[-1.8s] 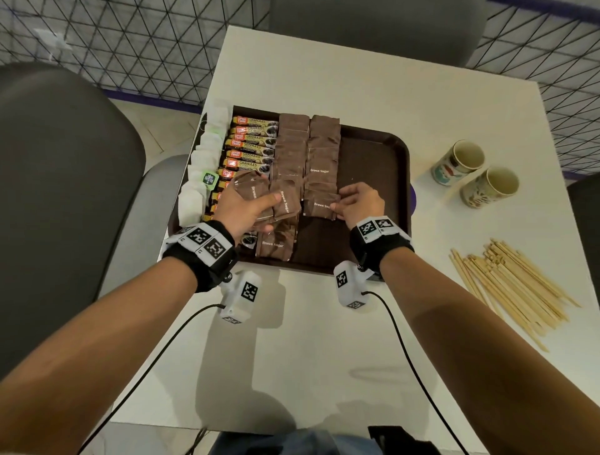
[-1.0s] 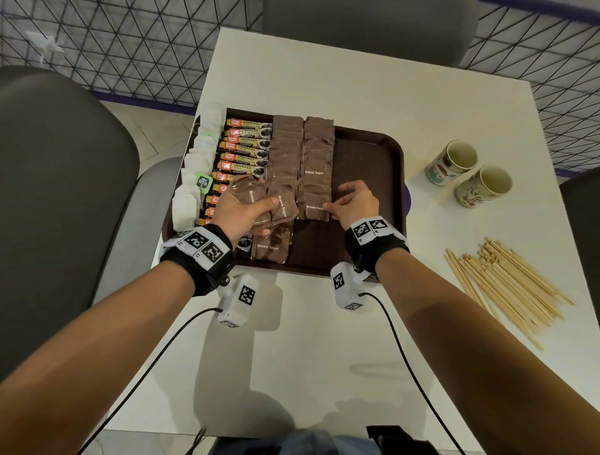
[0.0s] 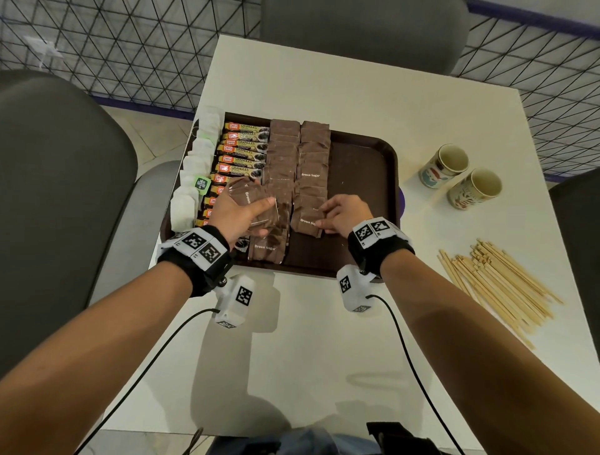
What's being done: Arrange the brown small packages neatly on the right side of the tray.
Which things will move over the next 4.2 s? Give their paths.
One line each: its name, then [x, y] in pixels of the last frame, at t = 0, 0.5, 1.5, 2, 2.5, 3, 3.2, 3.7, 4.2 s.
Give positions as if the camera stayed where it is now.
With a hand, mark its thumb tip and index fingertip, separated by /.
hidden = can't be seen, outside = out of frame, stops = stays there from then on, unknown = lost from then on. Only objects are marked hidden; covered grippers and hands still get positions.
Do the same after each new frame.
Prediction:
bunch of brown sugar packets: [251, 202] [250, 202] [258, 200] [265, 202] [260, 200] stops
brown sugar packet: hidden hidden hidden hidden [293, 195] [313, 196] [314, 223] [309, 225] [308, 224]
left hand: [273, 199]/[261, 186] [272, 199]/[259, 187] [277, 194]/[272, 186] [284, 194]/[285, 181] [280, 198]/[278, 184] [273, 195]/[270, 181] stops
right hand: [316, 223]/[319, 211] [319, 216]/[332, 193] [302, 198]/[312, 190] [287, 197]/[290, 199] [303, 181]/[306, 183] [315, 198]/[315, 187] [316, 226]/[317, 212] [313, 229]/[325, 207] [312, 225]/[328, 202]

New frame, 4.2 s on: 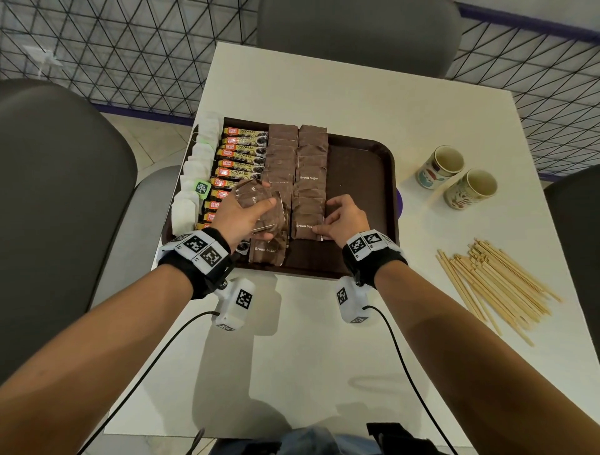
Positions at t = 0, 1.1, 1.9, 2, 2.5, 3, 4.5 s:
bunch of brown sugar packets: [259, 205] [264, 209] [264, 214] [265, 215] [260, 213] [256, 210] [266, 210]
brown sugar packet: hidden [291, 210] [299, 210] [300, 210] [301, 209] [309, 237] [307, 237]
left hand: [276, 200]/[272, 185] [283, 206]/[283, 191] [282, 204]/[282, 204] [286, 206]/[284, 203] [279, 204]/[279, 203] [275, 200]/[276, 199] [285, 219]/[285, 200]
right hand: [312, 227]/[327, 204] [301, 193]/[303, 196] [292, 215]/[288, 202] [292, 215]/[285, 203] [310, 205]/[311, 182] [316, 228]/[314, 209] [280, 197]/[280, 194]

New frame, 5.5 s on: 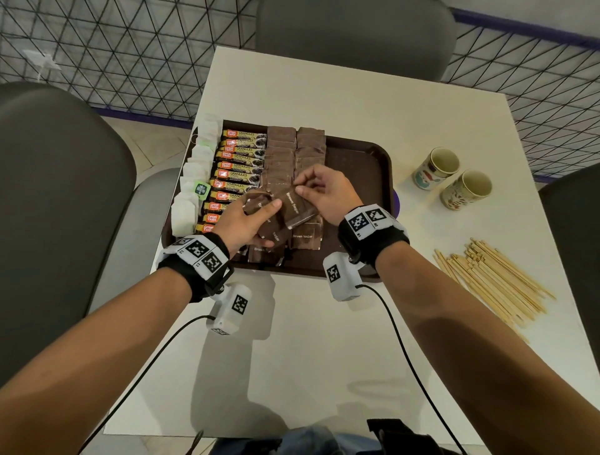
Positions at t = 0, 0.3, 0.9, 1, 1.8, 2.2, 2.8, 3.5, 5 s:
brown sugar packet: [296, 207] [295, 214] [285, 200] [284, 199] [283, 196] [302, 178] [303, 239] [305, 244] hidden
left hand: [279, 198]/[274, 194] [287, 206]/[283, 196] [272, 192]/[269, 188] [273, 192]/[271, 188] [282, 198]/[275, 188] [273, 201]/[268, 190] stops
right hand: [296, 189]/[296, 186] [288, 195]/[284, 192] [300, 203]/[291, 185] [298, 201]/[295, 191] [293, 198]/[302, 184] [309, 183]/[317, 185] [313, 239]/[318, 235] [316, 246]/[321, 242] [312, 249]/[314, 245]

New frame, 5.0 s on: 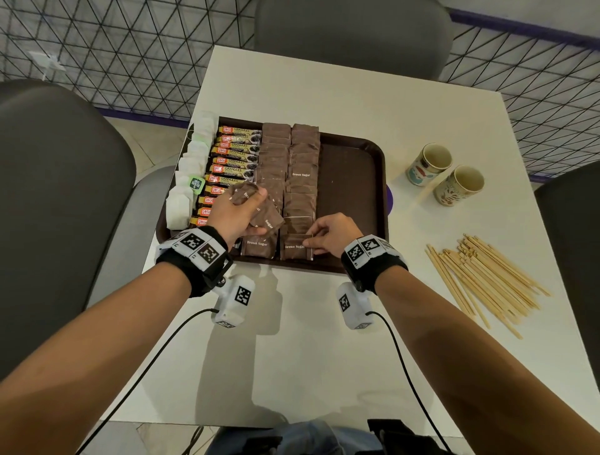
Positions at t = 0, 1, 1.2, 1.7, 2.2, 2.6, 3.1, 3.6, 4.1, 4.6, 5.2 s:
bunch of brown sugar packets: [256, 206] [261, 206] [266, 204] [256, 177] [257, 137] [246, 125] [245, 126] [247, 129] [251, 128] [248, 131] [245, 133]
brown sugar packet: hidden hidden hidden [293, 183] [283, 133] [284, 119] [278, 120] [277, 122] [270, 105] stops
brown sugar packet: hidden hidden hidden hidden hidden hidden hidden hidden hidden [267, 116] [277, 133]
left hand: [263, 187]/[257, 187] [269, 189]/[264, 189] [274, 187]/[272, 186] [266, 170]/[264, 162] [276, 134]/[268, 128] [258, 117]/[253, 114] [256, 117]/[252, 116] [259, 119]/[254, 118] [262, 111]/[265, 122] [259, 117]/[259, 121] [253, 119]/[254, 123]
right hand: [304, 243]/[307, 239] [305, 241]/[313, 232] [299, 209]/[310, 209] [301, 185]/[298, 176] [291, 141]/[291, 131] [297, 119]/[296, 116] [292, 123]/[290, 120] [289, 125]/[290, 116] [264, 131]/[270, 131] [279, 115]/[279, 108] [289, 127]/[284, 123]

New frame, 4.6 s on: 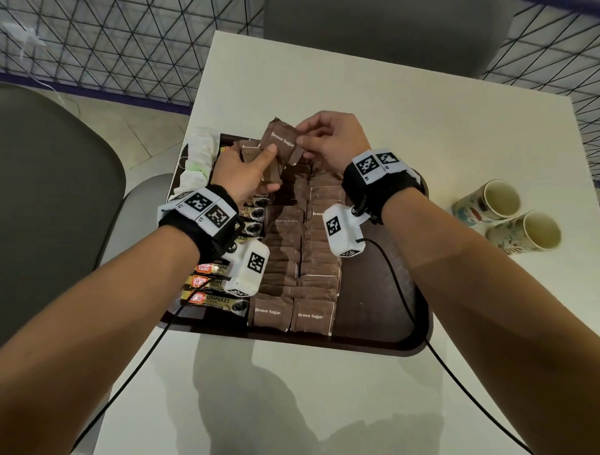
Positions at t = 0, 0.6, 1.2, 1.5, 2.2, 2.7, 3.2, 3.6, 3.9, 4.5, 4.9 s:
bunch of brown sugar packets: [257, 160] [254, 163] [265, 170] [271, 174] [255, 170] [258, 170] [268, 173] [261, 174] [257, 161] [249, 161] [251, 166]
brown sugar packet: [283, 142] [294, 157] [292, 157] hidden hidden hidden hidden hidden hidden hidden hidden
brown sugar packet: hidden hidden hidden hidden hidden hidden [274, 172] [285, 170] [297, 154] [299, 143] [291, 170]
left hand: [273, 144]/[272, 147] [264, 145]/[265, 151] [261, 138]/[269, 152] [259, 140]/[272, 154] [245, 140]/[255, 152] [249, 139]/[258, 150] [253, 145]/[272, 146] [262, 150]/[269, 146] [273, 142]/[273, 145] [251, 142]/[253, 145] [251, 148]/[252, 150]
right hand: [299, 140]/[299, 133] [310, 150]/[303, 144] [287, 139]/[291, 139] [294, 150]/[294, 144] [303, 141]/[303, 145] [314, 151]/[313, 150] [272, 156]/[281, 160] [287, 152]/[294, 153] [294, 133]/[288, 132] [313, 142]/[309, 134] [309, 163]/[300, 155]

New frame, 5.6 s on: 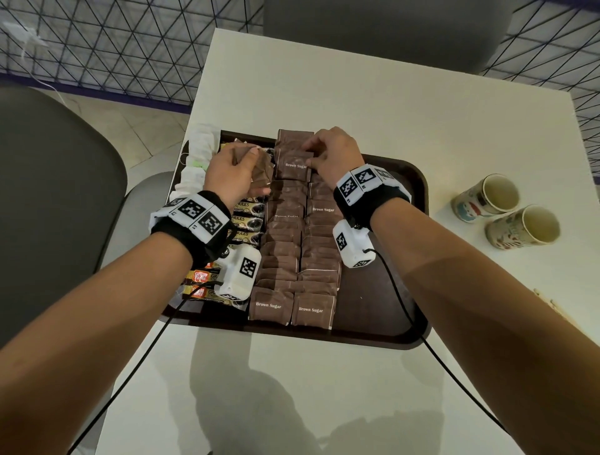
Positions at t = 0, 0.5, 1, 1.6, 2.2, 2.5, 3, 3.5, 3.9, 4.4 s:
bunch of brown sugar packets: [256, 166] [266, 164] [262, 176] [246, 173] [248, 175] [254, 176] [272, 192] [268, 199] [265, 198] [251, 192]
brown sugar packet: hidden hidden [284, 157] [296, 171] [290, 175] [291, 175] hidden hidden hidden hidden
brown sugar packet: hidden hidden hidden hidden hidden hidden [268, 166] [267, 161] [281, 160] [293, 172]
left hand: [254, 148]/[257, 147] [280, 161]/[275, 143] [267, 153]/[271, 159] [248, 147]/[250, 152] [254, 150]/[254, 154] [254, 162]/[259, 151] [275, 185]/[253, 140] [270, 169]/[270, 157] [271, 170]/[268, 166] [252, 165]/[254, 161]
right hand: [310, 158]/[307, 147] [278, 152]/[284, 154] [297, 148]/[302, 149] [308, 155]/[309, 155] [304, 173]/[303, 166] [304, 156]/[309, 149] [286, 162]/[285, 160] [281, 170]/[285, 164] [290, 153]/[290, 149] [297, 176]/[305, 173]

